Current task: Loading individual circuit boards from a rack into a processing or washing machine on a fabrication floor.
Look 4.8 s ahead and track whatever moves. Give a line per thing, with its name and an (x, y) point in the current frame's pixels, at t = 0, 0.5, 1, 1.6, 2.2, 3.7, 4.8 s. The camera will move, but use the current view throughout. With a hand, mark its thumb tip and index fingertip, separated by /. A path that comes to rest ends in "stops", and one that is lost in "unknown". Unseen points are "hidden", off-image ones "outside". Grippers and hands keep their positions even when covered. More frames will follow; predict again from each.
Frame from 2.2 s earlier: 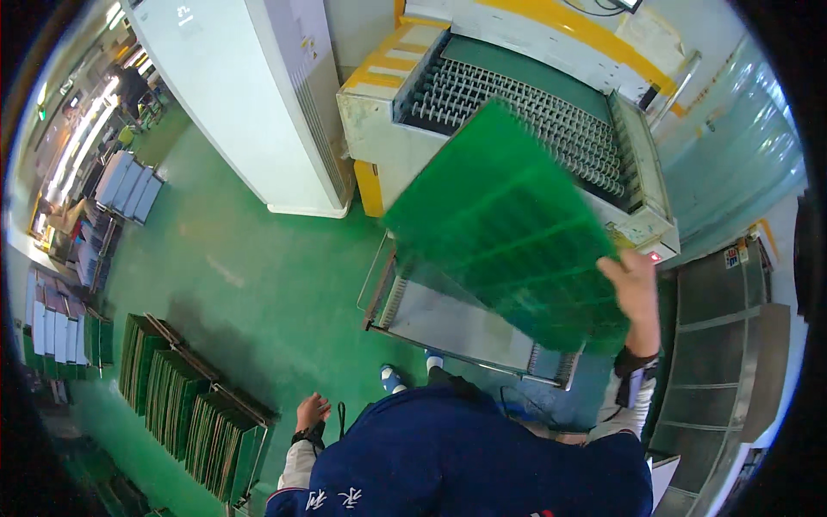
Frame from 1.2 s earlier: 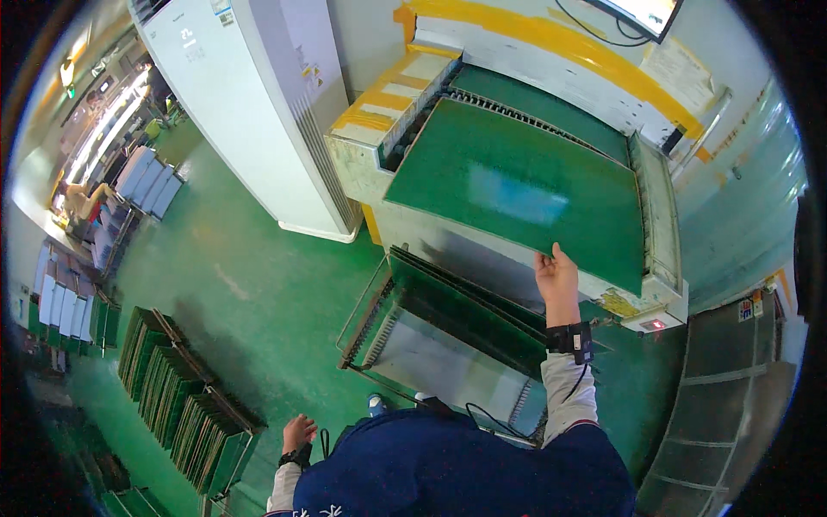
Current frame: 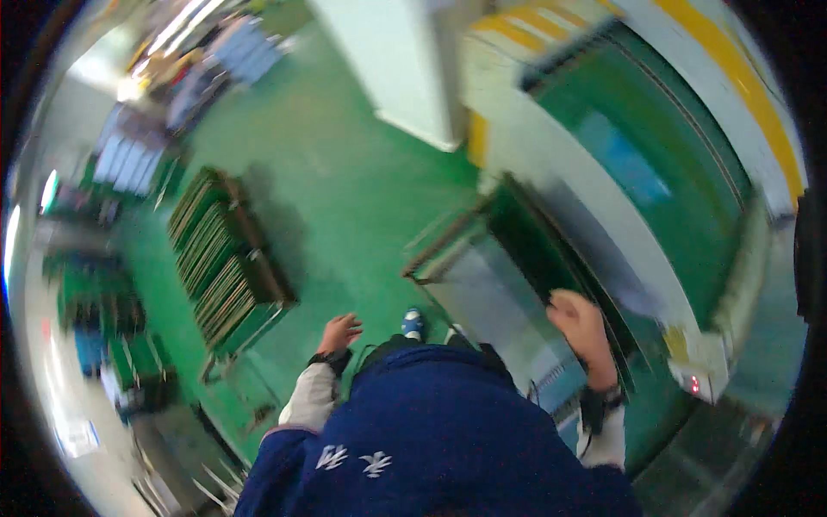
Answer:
green circuit board: (532, 271) (515, 283) (516, 290) (517, 293) (533, 297) (515, 281) (513, 284)
left hand: (351, 314)/(355, 316) (358, 320)/(362, 322) (341, 320)/(347, 321) (332, 318)/(338, 320) (332, 317)/(337, 320) (339, 321)/(344, 322) (333, 324)/(337, 325)
right hand: (556, 311)/(560, 299) (556, 322)/(562, 319) (556, 322)/(564, 314) (545, 330)/(556, 324) (549, 324)/(559, 318) (556, 321)/(571, 310) (557, 323)/(571, 318)

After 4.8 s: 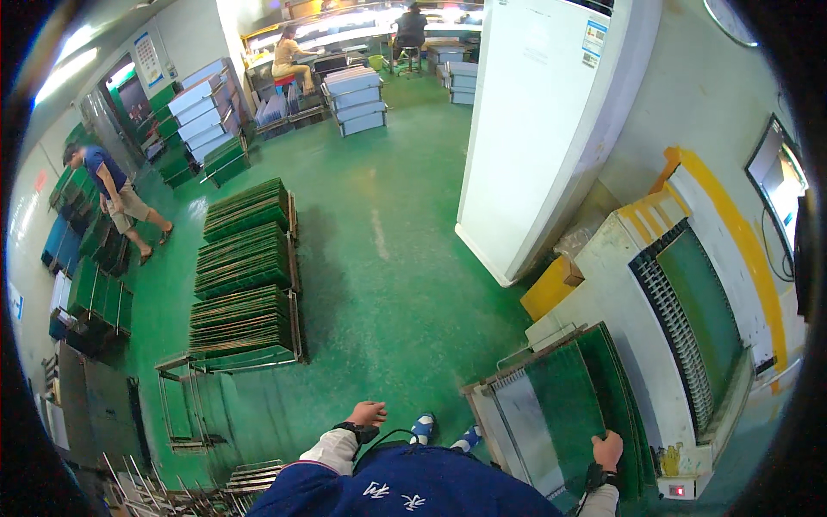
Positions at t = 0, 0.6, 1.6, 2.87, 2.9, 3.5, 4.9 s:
green circuit board: (569, 407) (569, 408) (695, 390) (675, 365) (675, 365) (681, 358) (682, 351)
left hand: (384, 404)/(384, 406) (391, 402)/(390, 406) (425, 391)/(423, 392) (418, 394)/(417, 391) (419, 392)/(418, 391) (417, 392)/(415, 395) (416, 400)/(412, 400)
right hand: (597, 439)/(607, 436) (595, 438)/(604, 432) (698, 456)/(698, 453) (641, 409)/(634, 410) (641, 409)/(634, 410) (653, 399)/(645, 401) (657, 389)/(649, 391)

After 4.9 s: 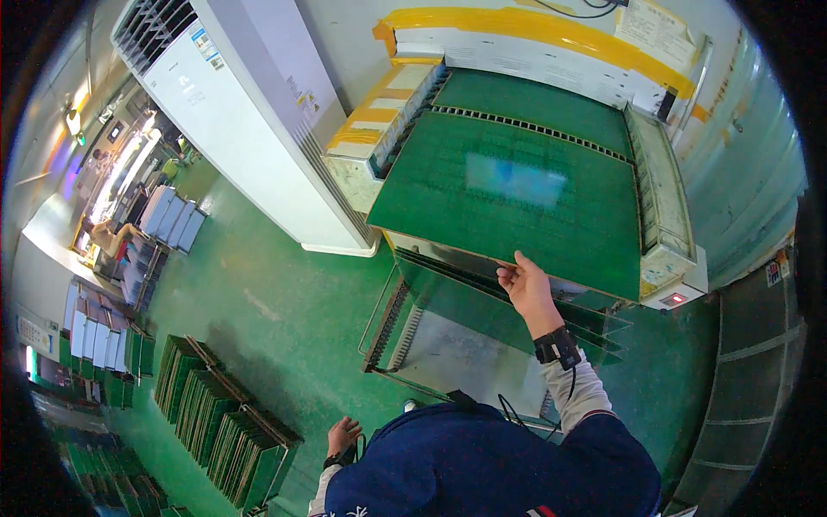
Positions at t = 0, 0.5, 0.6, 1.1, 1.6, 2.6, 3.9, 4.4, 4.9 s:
green circuit board: (514, 194) (514, 192) (515, 191) (514, 187) (515, 181) (501, 161) stops
green circuit board: (481, 304) (481, 304) (481, 304) (481, 304) (481, 304) (481, 304) (466, 317) (463, 313) (463, 308)
right hand: (520, 253)/(515, 260) (518, 252)/(515, 255) (518, 250)/(515, 254) (518, 242)/(515, 247) (520, 235)/(517, 240) (508, 245)/(500, 256) (506, 315)/(516, 305) (509, 311)/(521, 300) (516, 307)/(528, 296)

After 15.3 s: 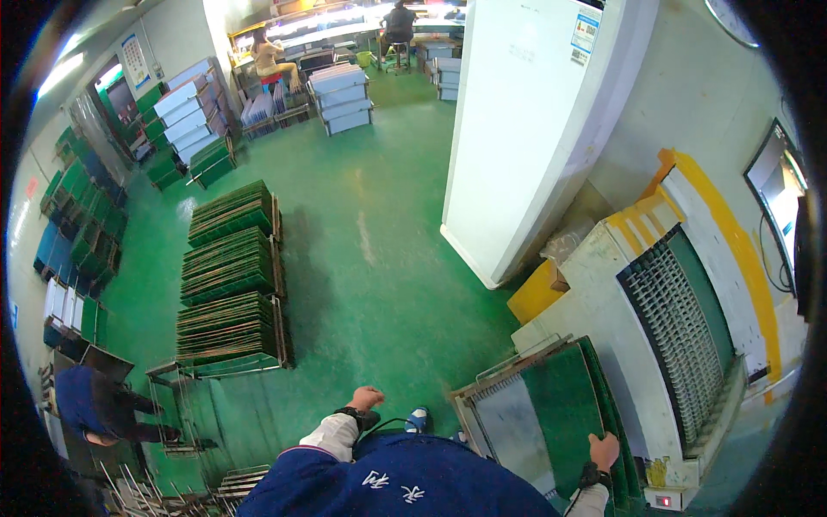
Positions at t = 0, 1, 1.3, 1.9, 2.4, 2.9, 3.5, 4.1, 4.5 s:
green circuit board: (566, 414) (624, 420) (691, 391) (693, 361) (692, 344) (699, 344) stops
left hand: (383, 397)/(381, 396) (388, 402)/(385, 400) (398, 397)/(396, 396) (378, 405)/(374, 400) (383, 408)/(373, 403) (384, 409)/(376, 404) (384, 405)/(383, 404) (386, 414)/(380, 413) (388, 411)/(380, 408)
right hand: (593, 438)/(607, 435) (642, 439)/(650, 442) (700, 451)/(699, 446) (672, 401)/(670, 401) (676, 383)/(665, 381) (670, 376)/(671, 375) (667, 364)/(685, 358) (668, 364)/(686, 357) (660, 384)/(674, 375)

